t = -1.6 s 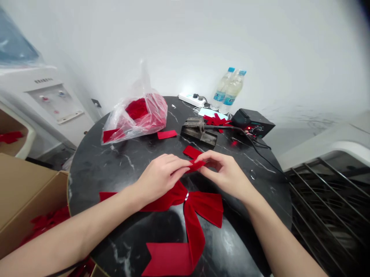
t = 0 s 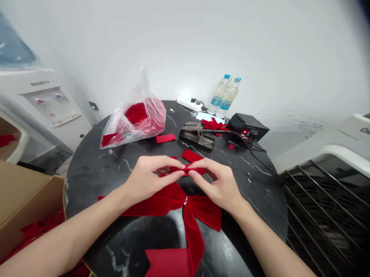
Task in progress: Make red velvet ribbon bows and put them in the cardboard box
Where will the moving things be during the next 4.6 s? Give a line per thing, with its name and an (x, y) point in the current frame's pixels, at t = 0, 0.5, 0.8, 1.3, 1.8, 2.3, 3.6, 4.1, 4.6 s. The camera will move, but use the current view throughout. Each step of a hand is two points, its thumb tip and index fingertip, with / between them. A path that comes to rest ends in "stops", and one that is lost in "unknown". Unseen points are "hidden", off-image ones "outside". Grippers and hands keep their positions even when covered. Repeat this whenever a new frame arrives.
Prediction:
large red velvet bow: (186, 201) (186, 201) (186, 201) (186, 201) (186, 201) (186, 201) (186, 202) (193, 196) (192, 204)
short red velvet strip: (186, 170) (185, 172) (185, 172) (183, 175) (186, 181) (187, 182) (218, 211) (208, 219) (237, 212)
left hand: (183, 174)/(185, 169) (182, 175)/(186, 170) (182, 175)/(186, 170) (178, 177)/(185, 173) (181, 183)/(191, 175) (186, 188)/(188, 179) (187, 215)/(195, 200) (199, 216)/(207, 221) (196, 207)/(199, 228)
right hand: (192, 173)/(188, 169) (191, 177)/(186, 173) (190, 176)/(185, 173) (187, 180)/(182, 177) (188, 185)/(184, 183) (189, 185)/(186, 184) (211, 218)/(217, 234) (213, 229)/(205, 231) (239, 219)/(232, 218)

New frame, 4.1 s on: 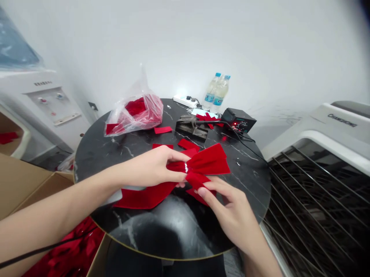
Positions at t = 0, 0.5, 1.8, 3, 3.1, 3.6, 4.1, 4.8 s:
large red velvet bow: (186, 167) (185, 174) (184, 168) (190, 171) (189, 171) (190, 173) (190, 183) (192, 181)
short red velvet strip: (198, 182) (220, 174) (184, 167) (190, 171) (190, 171) (191, 172) (190, 181) (192, 179)
left hand: (189, 175)/(196, 180) (186, 168)/(189, 184) (186, 159)/(182, 165) (182, 163)/(180, 162) (181, 163)/(180, 162) (188, 159)/(178, 159) (185, 175)/(179, 170) (183, 188)/(183, 175)
right hand: (201, 188)/(195, 192) (221, 178)/(217, 180) (190, 175)/(190, 185) (195, 181)/(197, 190) (195, 180)/(197, 189) (194, 182)/(197, 191) (196, 182)/(202, 192) (194, 176)/(202, 188)

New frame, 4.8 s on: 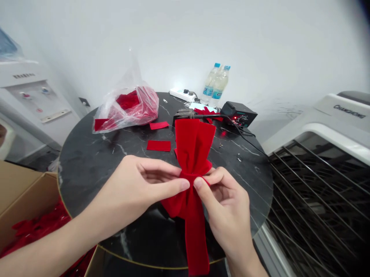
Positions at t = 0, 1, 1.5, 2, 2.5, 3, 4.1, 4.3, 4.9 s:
large red velvet bow: (191, 182) (181, 212) (182, 197) (179, 193) (173, 189) (173, 189) (166, 198) (167, 199) (168, 202)
short red velvet strip: (191, 179) (180, 207) (189, 204) (187, 204) (176, 199) (175, 200) (167, 199) (167, 199) (168, 202)
left hand: (181, 190)/(182, 175) (185, 210)/(181, 202) (186, 191)/(181, 186) (182, 186)/(180, 186) (175, 184)/(172, 187) (176, 182)/(176, 188) (172, 199)/(169, 177) (172, 207)/(171, 180) (175, 206)/(176, 183)

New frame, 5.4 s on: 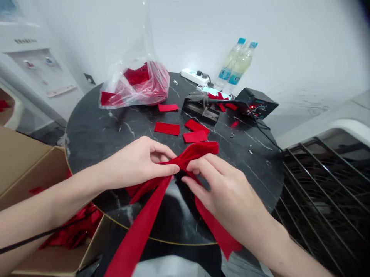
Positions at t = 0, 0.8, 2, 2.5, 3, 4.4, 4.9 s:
large red velvet bow: (181, 165) (182, 153) (177, 138) (174, 147) (168, 132) (168, 156) (182, 158)
short red velvet strip: (181, 165) (182, 153) (177, 138) (174, 147) (168, 132) (168, 156) (182, 158)
left hand: (178, 174)/(182, 168) (185, 161)/(184, 154) (184, 138)/(177, 141) (175, 148)/(173, 150) (160, 137)/(164, 134) (169, 156)/(164, 135) (182, 160)/(182, 161)
right hand: (189, 179)/(189, 175) (194, 175)/(193, 169) (218, 203)/(210, 194) (173, 165)/(167, 170) (166, 228)/(162, 216) unknown

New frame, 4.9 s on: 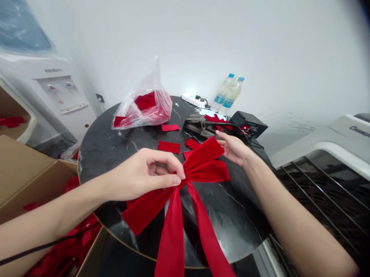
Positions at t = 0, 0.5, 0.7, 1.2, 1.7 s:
large red velvet bow: (183, 178) (179, 170) (177, 173) stops
short red velvet strip: (183, 178) (179, 170) (177, 173) stops
black soldering iron: (230, 125) (224, 123) (224, 123) (225, 147) (226, 189)
left hand: (183, 180)/(183, 181) (179, 169)/(182, 170) (178, 172)/(181, 173) (173, 174)/(178, 172) (173, 175)/(180, 172)
right hand: (214, 132)/(214, 138) (209, 123)/(210, 123) (213, 122)/(214, 123) unknown

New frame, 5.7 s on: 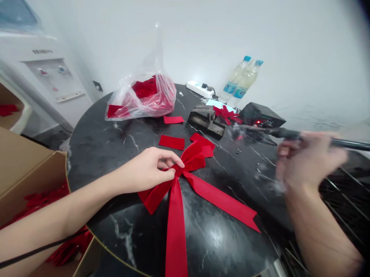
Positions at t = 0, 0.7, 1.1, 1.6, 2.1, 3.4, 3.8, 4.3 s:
large red velvet bow: (178, 170) (177, 171) (178, 171) (182, 170) (184, 167) (205, 157) (191, 137) (197, 141)
short red velvet strip: (178, 170) (177, 171) (178, 171) (182, 170) (185, 166) (205, 157) (191, 137) (197, 141)
black soldering iron: (301, 137) (238, 115) (234, 113) (239, 114) (239, 114) (239, 114) hidden hidden
left hand: (176, 172)/(184, 170) (174, 172)/(184, 170) (175, 172)/(184, 171) (181, 167)/(180, 160) (175, 137)/(181, 150) (179, 167)/(188, 158) (172, 139)/(166, 138) (174, 137)/(168, 141)
right hand: (296, 129)/(308, 139) (226, 109)/(225, 116) (216, 112)/(216, 114) (241, 124)/(236, 126) (192, 168)/(190, 159) (208, 175)/(196, 144) (197, 175)/(184, 158) (201, 157)/(199, 152)

